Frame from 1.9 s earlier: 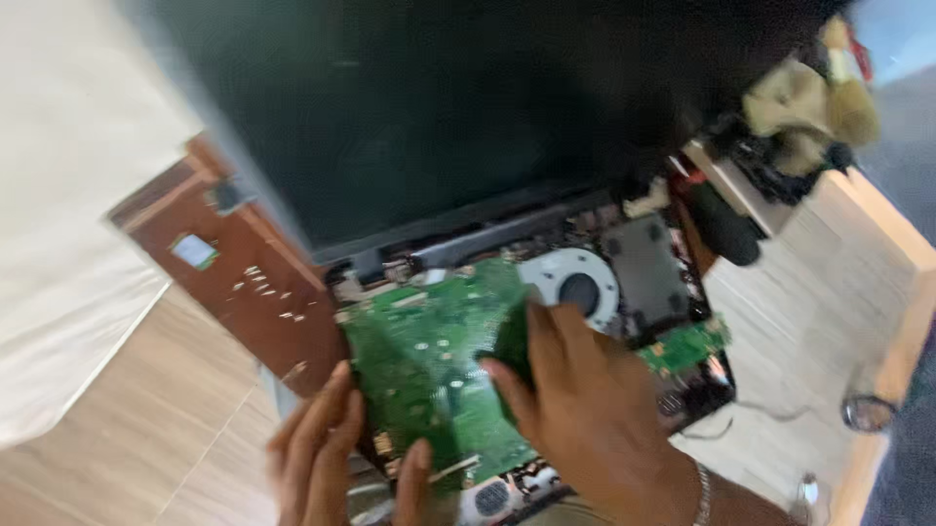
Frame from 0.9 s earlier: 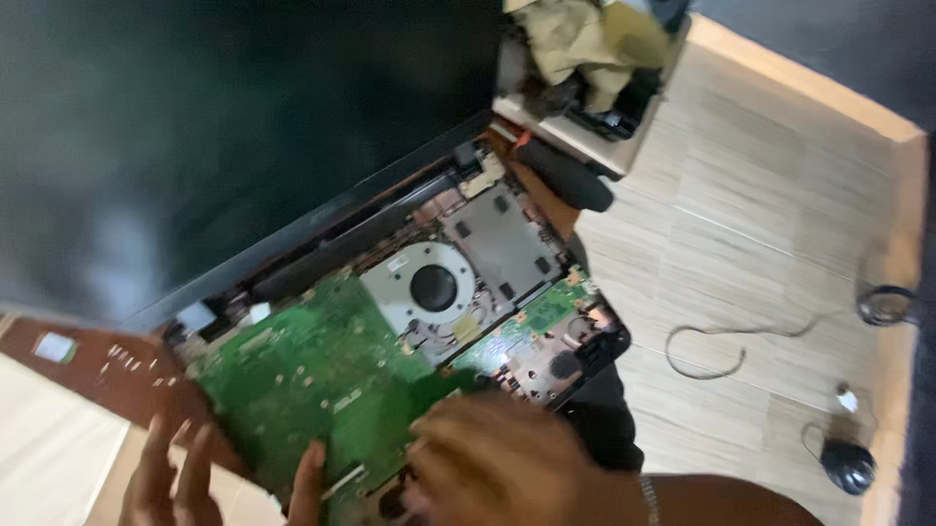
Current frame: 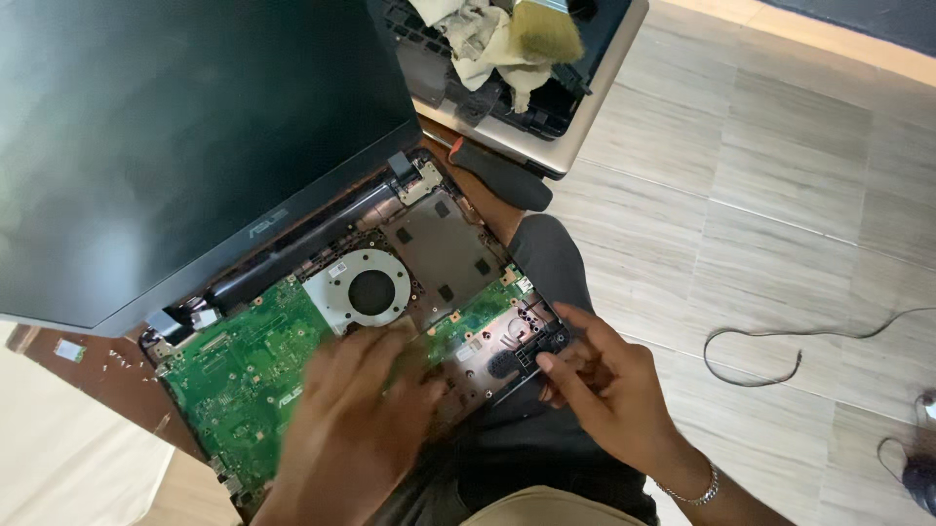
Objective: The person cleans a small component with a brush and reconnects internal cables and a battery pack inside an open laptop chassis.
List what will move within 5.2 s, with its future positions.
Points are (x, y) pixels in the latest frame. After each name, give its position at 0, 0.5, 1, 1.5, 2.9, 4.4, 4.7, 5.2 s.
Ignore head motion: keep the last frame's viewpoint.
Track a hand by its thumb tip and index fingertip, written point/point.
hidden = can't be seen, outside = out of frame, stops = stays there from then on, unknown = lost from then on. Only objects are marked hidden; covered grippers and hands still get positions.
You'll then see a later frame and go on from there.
thin black laptop wire: (532, 327) (581, 309) (616, 264) (603, 327) (568, 341) hidden hidden hidden
left hand: (446, 384)/(434, 348) (476, 348)/(466, 316) (473, 348)/(462, 336) (470, 348)/(465, 325) (442, 384)/(440, 350) (271, 480)/(229, 443) (311, 474)/(248, 410) (313, 476)/(255, 403)
right hand: (543, 364)/(550, 313) (602, 323)/(592, 298) (659, 270)/(649, 263) (625, 352)/(621, 336) (601, 359)/(596, 343) (426, 480)/(389, 406) (417, 454)/(365, 413) (410, 479)/(352, 417)

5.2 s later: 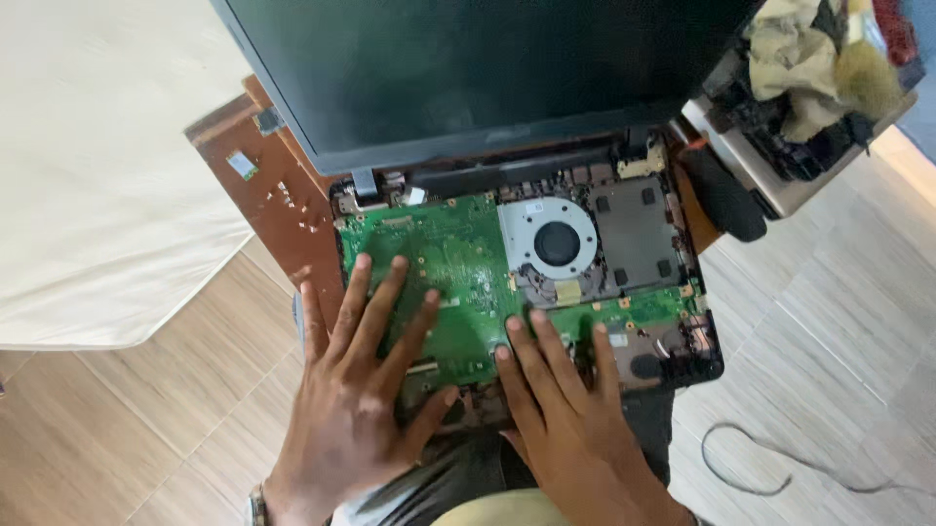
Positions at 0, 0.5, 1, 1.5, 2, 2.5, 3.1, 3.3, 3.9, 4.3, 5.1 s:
M.2 SSD stick with white and orange label: hidden hidden hidden hidden hidden (629, 443) (647, 390) (689, 428) (719, 454) (711, 441) (623, 365)
left hand: (458, 384)/(438, 293) (459, 391)/(448, 302) (245, 216)/(240, 212) (284, 140)/(276, 141) (400, 442)/(383, 454) (656, 491)/(616, 488) (684, 419)/(678, 394) (791, 486)/(765, 404) (738, 479)/(775, 454) (711, 463)/(720, 439) outside/(685, 307)
right hand: (501, 426)/(493, 346) (500, 440)/(499, 382) (502, 449)/(498, 375) (491, 450)/(495, 370) (538, 512)/(574, 443) (611, 469)/(606, 474) (658, 363)/(648, 351) (741, 368)/(717, 352) (752, 411)/(724, 425) (802, 421)/(742, 425) (598, 377)/(597, 360)

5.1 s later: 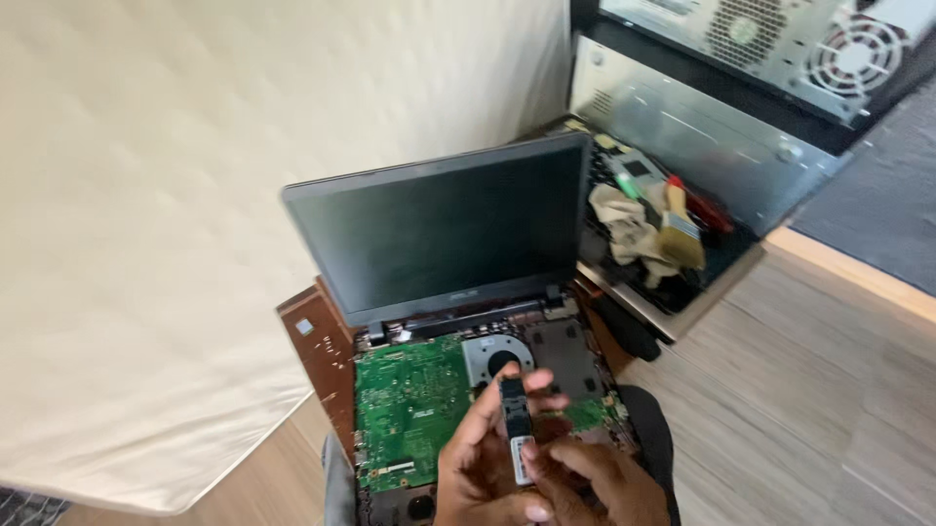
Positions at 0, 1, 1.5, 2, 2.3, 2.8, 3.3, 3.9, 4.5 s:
M.2 SSD stick with white and orange label: (518, 430) (493, 464) (493, 448) (495, 446) (468, 433) (474, 437) (451, 432) (487, 437) (465, 422)
wooden paintbrush with red tip: (679, 224) (679, 224) (679, 224) (679, 224) (679, 224) (674, 209) (807, 276) (514, 502) (597, 444)
left hand: (542, 490)/(512, 366) outside/(501, 403) (419, 439)/(538, 425) (438, 448)/(520, 397) (428, 450)/(478, 398) (426, 443)/(486, 404) (413, 480)/(458, 378) (453, 511)/(482, 411) (409, 423)/(477, 387)
right hand: (532, 465)/(534, 454) (503, 491)/(495, 493) (530, 498)/(526, 501) (533, 447)/(529, 419) (634, 330)/(634, 308) (658, 227)/(679, 240) (792, 293)/(815, 267) (516, 478)/(500, 454) (555, 434)/(574, 400)

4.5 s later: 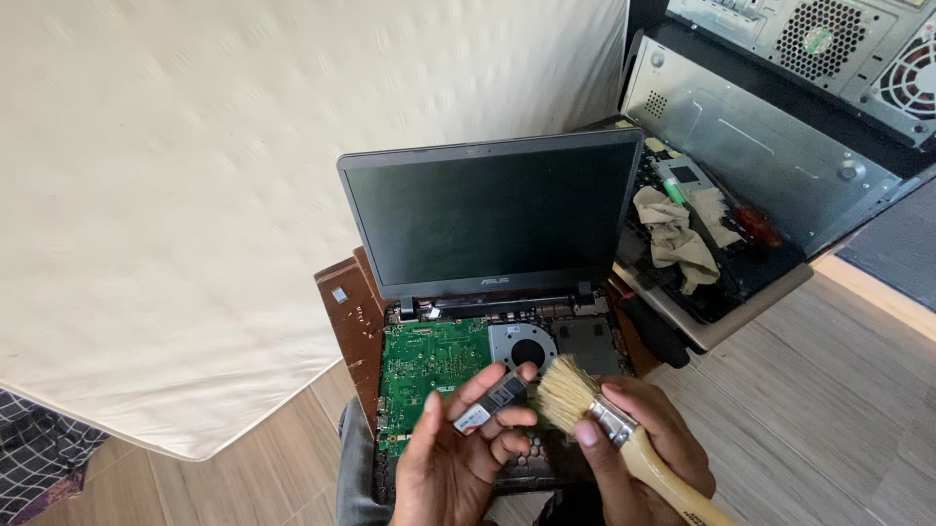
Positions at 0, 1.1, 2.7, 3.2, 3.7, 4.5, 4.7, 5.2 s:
M.2 SSD stick with white and orange label: (490, 402) hidden (542, 402) (534, 433) (536, 443) (524, 427) (522, 456) (515, 429)
wooden paintbrush with red tip: (622, 435) (661, 434) (523, 496) (510, 495) (593, 497) (545, 507) (590, 498) (627, 487)
left hand: (436, 394)/(505, 370) (526, 441)/(534, 369) (511, 472)/(518, 378) (486, 474)/(510, 417) (510, 467)/(500, 448) (500, 500)/(478, 450) (519, 497)/(486, 456) (510, 479)/(503, 428)
right hand: (580, 422)/(602, 391) (594, 420)/(592, 421) (547, 453)/(553, 411) (530, 419)/(505, 436) (553, 520)/(529, 525) (526, 448)/(491, 460) (563, 475)/(541, 472) (570, 479)/(577, 447)

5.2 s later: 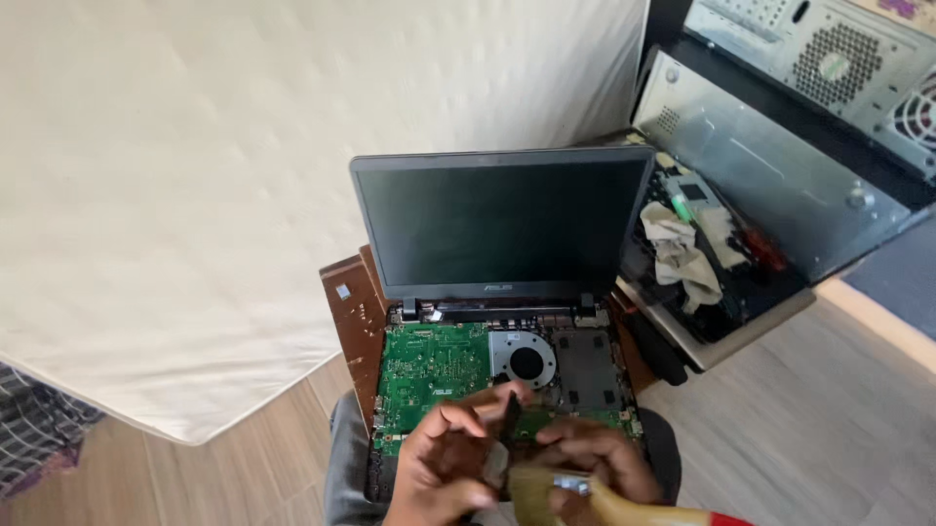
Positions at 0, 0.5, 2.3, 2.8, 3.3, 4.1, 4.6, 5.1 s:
M.2 SSD stick with white and orange label: (503, 438) (539, 461) (503, 421) (461, 456) (507, 449) (500, 447) (501, 458) (523, 502)
wooden paintbrush with red tip: (607, 504) (596, 474) (555, 492) (634, 497) (590, 469) outside (600, 521) (746, 286)
left hand: (495, 488)/(491, 437) (514, 499)/(527, 405) (484, 515)/(477, 388) (456, 523)/(452, 382) (521, 521)/(516, 405) outside/(480, 392) outside/(482, 393) (528, 459)/(532, 482)
right hand: (555, 489)/(564, 458) (534, 455)/(517, 458) (522, 487)/(518, 450) (555, 468)/(557, 411) (513, 457)/(514, 468) (517, 519)/(532, 483) (567, 525)/(536, 498) (712, 288)/(737, 305)

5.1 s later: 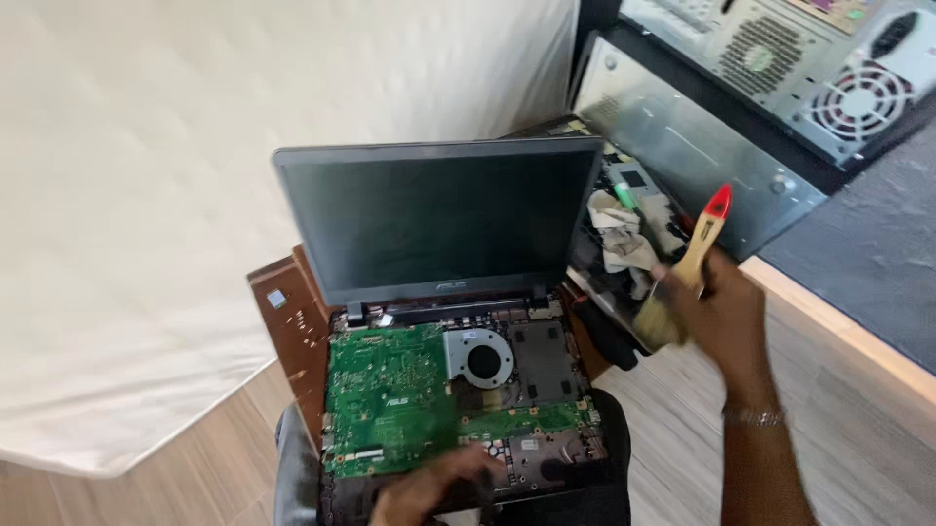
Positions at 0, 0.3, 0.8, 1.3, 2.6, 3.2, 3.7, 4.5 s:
M.2 SSD stick with white and orange label: (484, 494) (489, 508) outside outside (480, 492) (461, 453) (482, 456) (480, 474)
wooden paintbrush with red tip: (687, 269) (659, 246) (676, 245) (688, 258) (677, 251) stops
left hand: (487, 451)/(492, 472) outside/(543, 508) outside/(521, 458) outside/(482, 456) outside/(472, 426) (469, 511)/(438, 453) (463, 492)/(456, 457) (449, 484)/(455, 450)
right hand: (655, 271)/(677, 286) (688, 232)/(681, 256) outside/(513, 501) (705, 327)/(736, 303) (488, 515)/(478, 495) (480, 476)/(465, 455) (488, 477)/(492, 447) (500, 496)/(507, 460)

